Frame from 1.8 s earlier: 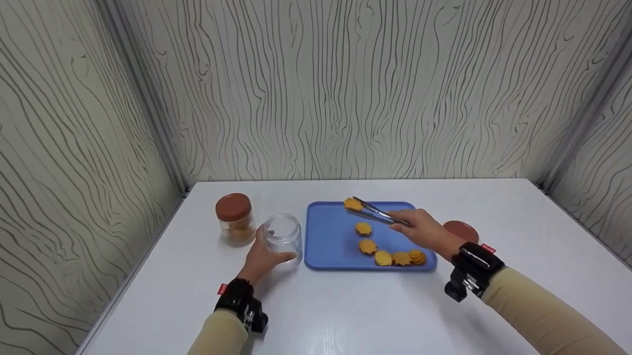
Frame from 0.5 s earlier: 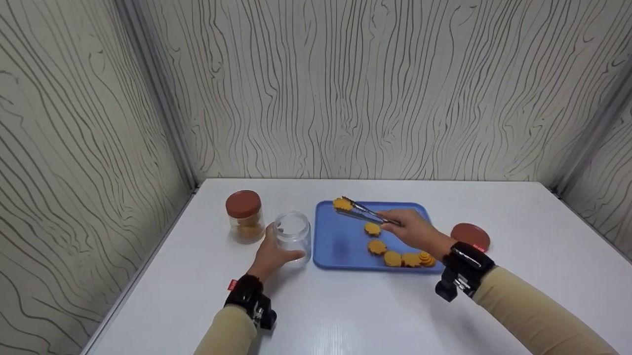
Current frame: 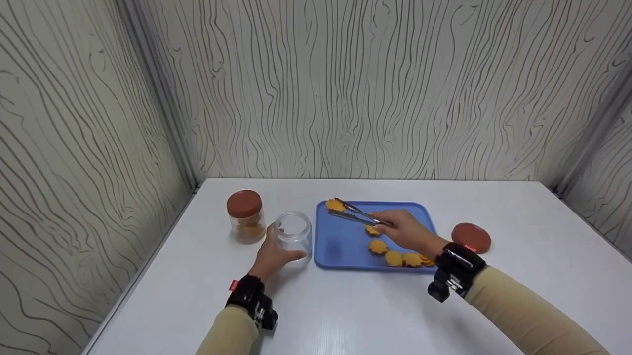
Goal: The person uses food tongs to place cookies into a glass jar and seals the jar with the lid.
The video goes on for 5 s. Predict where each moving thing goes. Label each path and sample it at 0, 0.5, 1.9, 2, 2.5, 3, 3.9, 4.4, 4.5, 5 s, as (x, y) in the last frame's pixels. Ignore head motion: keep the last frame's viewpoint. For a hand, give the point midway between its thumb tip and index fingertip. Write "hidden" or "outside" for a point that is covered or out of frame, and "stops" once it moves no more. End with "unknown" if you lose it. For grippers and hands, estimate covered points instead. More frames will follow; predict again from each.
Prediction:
metal food tongs: (361, 215) (348, 214) (326, 219) (326, 219) (322, 221) (320, 222) (338, 218) (361, 221) (365, 221) (383, 225)
yellow flower-shaped cookie: (334, 206) (321, 204) (300, 211) (299, 212) (296, 214) (294, 215) (292, 255) stops
right hand: (379, 230) (366, 229) (344, 233) (343, 233) (340, 235) (337, 236) (355, 233) (377, 236) (381, 237) (398, 241)

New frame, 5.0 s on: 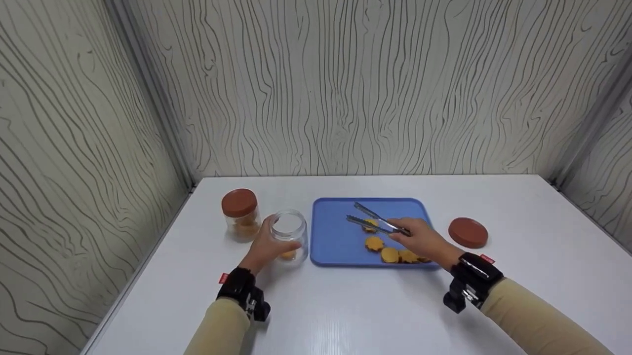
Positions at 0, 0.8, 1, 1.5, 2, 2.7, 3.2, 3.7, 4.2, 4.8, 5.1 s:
metal food tongs: (379, 222) (390, 225) (391, 225) (389, 227) (388, 228) (389, 232) (389, 225) (390, 220) (387, 217) (372, 213) (366, 213)
yellow flower-shaped cookie: (370, 225) (370, 225) (370, 225) (370, 225) (370, 225) (370, 225) (369, 217) (369, 211) (366, 209) (351, 203) (344, 204)
right hand: (394, 237) (406, 240) (407, 241) (405, 242) (403, 243) (404, 246) (406, 240) (406, 236) (403, 234) (390, 229) (384, 228)

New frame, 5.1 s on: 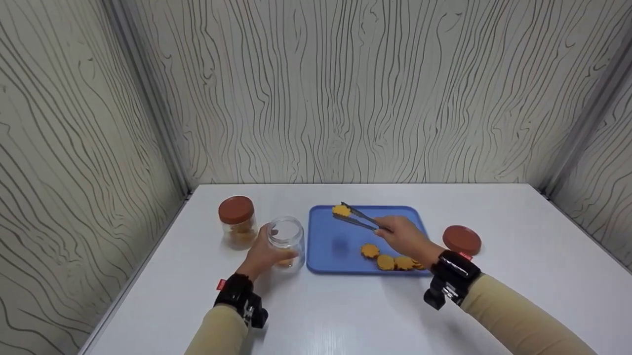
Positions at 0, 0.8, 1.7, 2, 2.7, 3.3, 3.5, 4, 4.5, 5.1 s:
metal food tongs: (362, 220) (348, 218) (330, 220) (325, 221) (309, 224) (324, 222) (332, 220) (352, 221) (369, 226) (385, 232)
yellow flower-shaped cookie: (341, 211) (326, 209) (307, 212) (301, 213) (286, 216) (292, 251) stops
right hand: (380, 235) (366, 233) (347, 235) (342, 236) (326, 238) (340, 237) (350, 236) (370, 237) (386, 242) (402, 249)

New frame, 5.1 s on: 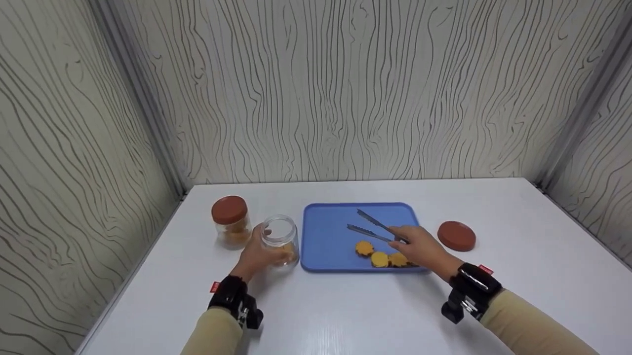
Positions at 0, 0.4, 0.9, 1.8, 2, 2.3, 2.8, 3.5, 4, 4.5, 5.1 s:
metal food tongs: (378, 229) (382, 234) (384, 242) (387, 252) (384, 252) (384, 250) (383, 244) (374, 237) (363, 230) (353, 225) (337, 222)
yellow flower-shaped cookie: (364, 248) (364, 248) (364, 248) (362, 248) (361, 247) (361, 244) (359, 238) (347, 228) (337, 223) (327, 217) (310, 214)
right hand: (396, 246) (398, 250) (401, 256) (403, 263) (403, 264) (402, 263) (402, 260) (391, 250) (382, 246) (372, 240) (356, 236)

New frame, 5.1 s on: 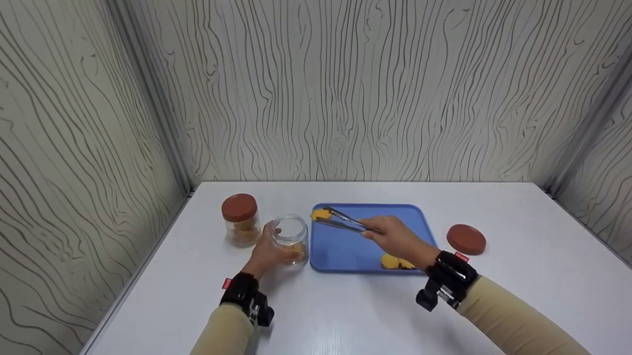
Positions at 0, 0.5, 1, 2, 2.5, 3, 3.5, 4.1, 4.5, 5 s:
metal food tongs: (349, 222) (334, 224) (324, 227) (321, 224) (340, 222) (351, 224) (360, 222) (370, 226) (382, 226) (390, 227)
yellow flower-shaped cookie: (321, 214) (305, 219) (296, 222) (298, 249) stops
right hand: (368, 237) (353, 239) (343, 241) (337, 240) (357, 239) (368, 240) (377, 239) (388, 242) (399, 244) (407, 246)

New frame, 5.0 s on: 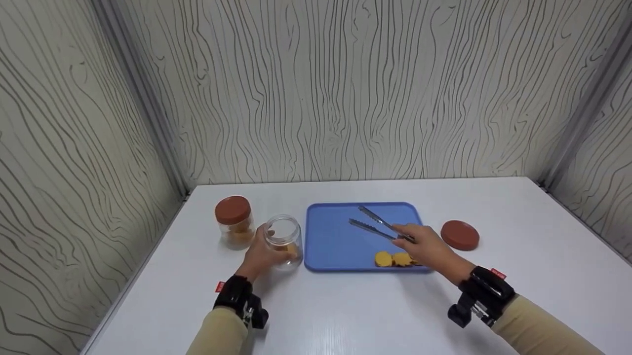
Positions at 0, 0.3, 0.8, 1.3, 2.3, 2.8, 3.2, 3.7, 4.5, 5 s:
metal food tongs: (382, 225) (387, 226) (392, 231) (398, 238) (404, 254) (404, 259) (405, 261) (404, 262) (403, 259) (402, 250)
round yellow cookie: (383, 258) (383, 258) (383, 258) (383, 258) (383, 258) (383, 258) (383, 258) (383, 257) (380, 257) (377, 247)
right hand: (399, 243) (403, 245) (408, 250) (414, 257) (421, 270) (420, 275) (422, 278) (420, 279) (423, 273) (420, 266)

